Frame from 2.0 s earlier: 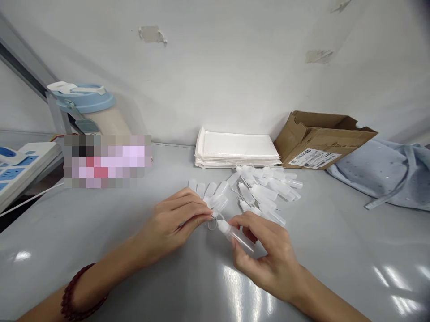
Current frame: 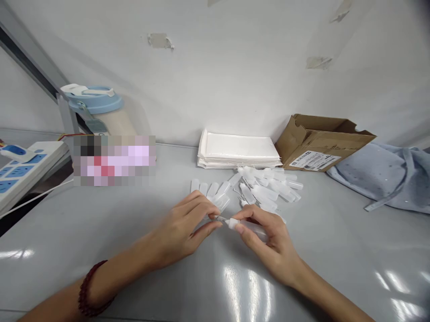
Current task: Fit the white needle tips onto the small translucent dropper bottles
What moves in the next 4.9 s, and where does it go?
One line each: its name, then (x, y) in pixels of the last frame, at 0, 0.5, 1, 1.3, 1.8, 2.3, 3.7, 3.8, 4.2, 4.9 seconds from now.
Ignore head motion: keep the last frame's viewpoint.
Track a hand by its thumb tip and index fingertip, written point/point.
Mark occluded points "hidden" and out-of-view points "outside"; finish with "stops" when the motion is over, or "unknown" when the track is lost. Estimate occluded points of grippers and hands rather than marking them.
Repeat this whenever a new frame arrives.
small translucent dropper bottle: (246, 228) (244, 231) (213, 177) (209, 187) stops
small translucent dropper bottle: (250, 207) (250, 207) (250, 207) (250, 208) (243, 217) (245, 216) (243, 223) (243, 223) (243, 225) (240, 221)
left hand: (216, 221)/(219, 220) (215, 227)/(222, 235) (196, 193)/(196, 198) (205, 211)/(194, 217) (209, 215)/(212, 200) (209, 211)/(210, 216) (214, 219)/(216, 224) (216, 219)/(217, 224) (214, 221)/(217, 226) (210, 218)/(215, 221)
right hand: (238, 223)/(233, 227) (233, 228)/(232, 234) (246, 202)/(246, 200) (247, 212)/(249, 209) (240, 221)/(234, 213) (243, 221)/(234, 210) (244, 230)/(233, 218) (244, 230)/(232, 218) (241, 233)/(229, 223) (239, 230)/(227, 219)

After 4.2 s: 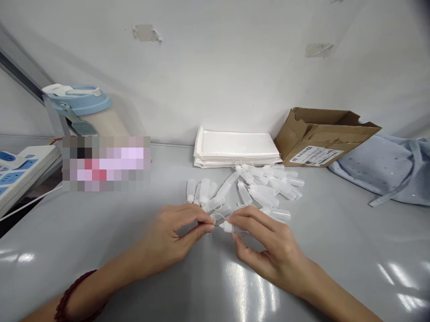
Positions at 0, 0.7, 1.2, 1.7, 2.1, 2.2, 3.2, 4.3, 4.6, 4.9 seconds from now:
small translucent dropper bottle: (241, 229) (238, 225) (233, 218) (233, 225) (231, 220) (222, 200) (212, 195) stops
small translucent dropper bottle: (263, 191) (263, 191) (263, 191) (263, 191) (263, 191) (263, 191) (253, 193) (239, 210) (237, 213) (236, 213)
left hand: (210, 224)/(214, 230) (207, 221)/(212, 224) (203, 215)/(208, 221) (197, 221)/(209, 230) (202, 217)/(207, 225) (198, 207)/(200, 215) (206, 213)/(193, 227) (204, 214)/(211, 215) stops
right hand: (239, 236)/(226, 226) (237, 233)/(223, 222) (236, 229)/(231, 214) (239, 229)/(229, 217) (231, 223)/(227, 211) (234, 212)/(234, 198) (257, 197)/(249, 199) (247, 213)/(234, 203) (244, 218)/(231, 206) (243, 219)/(231, 207)

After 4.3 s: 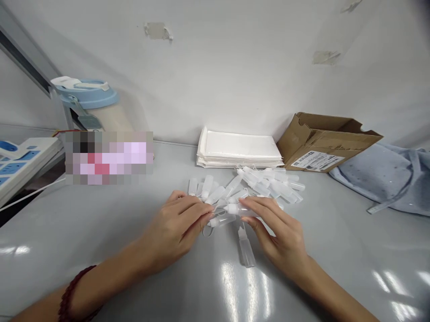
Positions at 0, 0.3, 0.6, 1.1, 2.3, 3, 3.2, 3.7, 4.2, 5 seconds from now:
small translucent dropper bottle: (243, 210) (240, 213) (240, 213) (239, 216) (235, 219) (233, 215) (224, 191) (223, 196) stops
small translucent dropper bottle: (247, 249) (247, 249) (247, 249) (247, 249) (247, 249) (247, 249) (247, 249) (257, 244) (252, 234) (245, 233)
left hand: (207, 213)/(214, 215) (208, 214)/(215, 216) (208, 214)/(215, 216) (208, 218)/(216, 219) (208, 218)/(209, 225) (206, 214)/(207, 221) (200, 201)/(201, 208) (209, 210)/(201, 220) (211, 214)/(218, 206) (213, 217)/(213, 220)
right hand: (249, 214)/(238, 203) (247, 219)/(235, 206) (246, 220)/(235, 207) (245, 221)/(234, 211) (241, 223)/(229, 213) (242, 221)/(234, 205) (249, 209)/(250, 204) (250, 233)/(262, 241) (243, 233)/(233, 227) (241, 234)/(228, 230)

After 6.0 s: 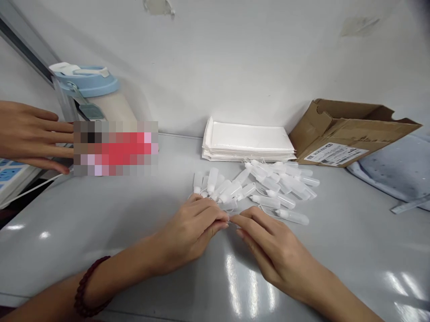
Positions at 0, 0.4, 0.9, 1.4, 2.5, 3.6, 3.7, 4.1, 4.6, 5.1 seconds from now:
small translucent dropper bottle: (251, 233) (252, 235) (252, 236) (250, 239) (254, 218) (243, 211) (238, 192) (232, 194) (232, 194) hidden
small translucent dropper bottle: (266, 201) (266, 201) (266, 201) (266, 201) (266, 201) (266, 201) (266, 201) (266, 201) (264, 204) (252, 197)
left hand: (223, 221)/(228, 227) (223, 221)/(228, 227) (224, 223)/(228, 231) (216, 232)/(220, 245) (218, 216)/(222, 223) (218, 213)/(220, 221) (211, 203)/(213, 209) (205, 193)/(205, 198) (206, 191)/(205, 195) (209, 198)/(214, 187)
right hand: (245, 233)/(228, 225) (247, 237)/(230, 231) (246, 238)/(232, 236) (242, 244)/(238, 252) (255, 221)/(249, 216) (251, 217)/(245, 203) (257, 205)/(254, 186) (268, 185)/(264, 169) (261, 187)/(254, 186) (262, 205)/(260, 211)

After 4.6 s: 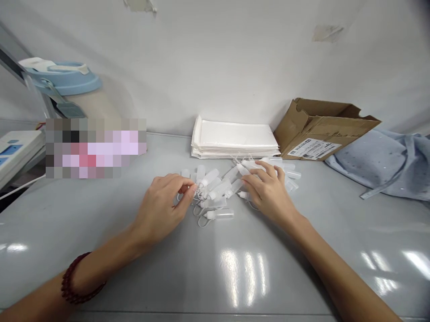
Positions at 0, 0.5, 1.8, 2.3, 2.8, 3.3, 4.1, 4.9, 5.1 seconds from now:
small translucent dropper bottle: (251, 197) (237, 190) (234, 204) (231, 210) (229, 211) (234, 208) (230, 211) (209, 169) (210, 173)
left hand: (195, 187)/(194, 191) (197, 194)/(202, 182) (203, 203)/(210, 203) (196, 204)/(208, 208) (196, 208)/(210, 212) (203, 207)/(206, 208) (204, 210)/(209, 219) (190, 181)/(193, 183) (196, 184)/(197, 183)
right hand: (248, 181)/(241, 181) (247, 197)/(245, 203) (240, 211)/(235, 202) (239, 215)/(233, 213) (235, 217)/(229, 219) (240, 215)/(233, 211) (238, 214)/(228, 215) (242, 201)/(236, 189) (240, 201)/(231, 193)

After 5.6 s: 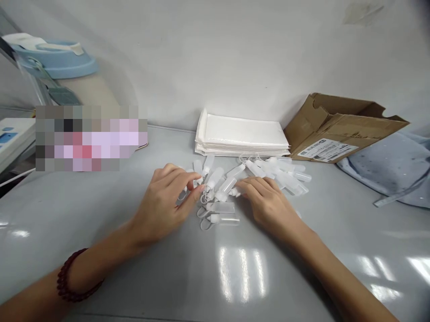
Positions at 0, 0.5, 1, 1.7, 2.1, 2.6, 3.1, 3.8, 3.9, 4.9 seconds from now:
small translucent dropper bottle: (242, 191) (244, 213) (254, 209) (240, 213) (237, 219) (237, 220) (238, 221) (238, 220) (238, 221) (210, 169)
left hand: (201, 187)/(203, 181) (209, 202)/(216, 177) (210, 201)/(214, 201) (209, 202)/(217, 202) (210, 207)/(219, 207) (211, 209)/(219, 210) (207, 214)/(219, 219) (210, 214)/(216, 218) (210, 214)/(216, 220) (199, 185)/(203, 175)
right hand: (253, 192)/(236, 189) (249, 208)/(230, 215) (256, 195)/(248, 218) (244, 204)/(236, 225) (240, 205)/(246, 234) (240, 207)/(236, 232) (234, 213)/(232, 227) (236, 217)/(231, 225) (235, 220)/(230, 225) (255, 197)/(256, 196)

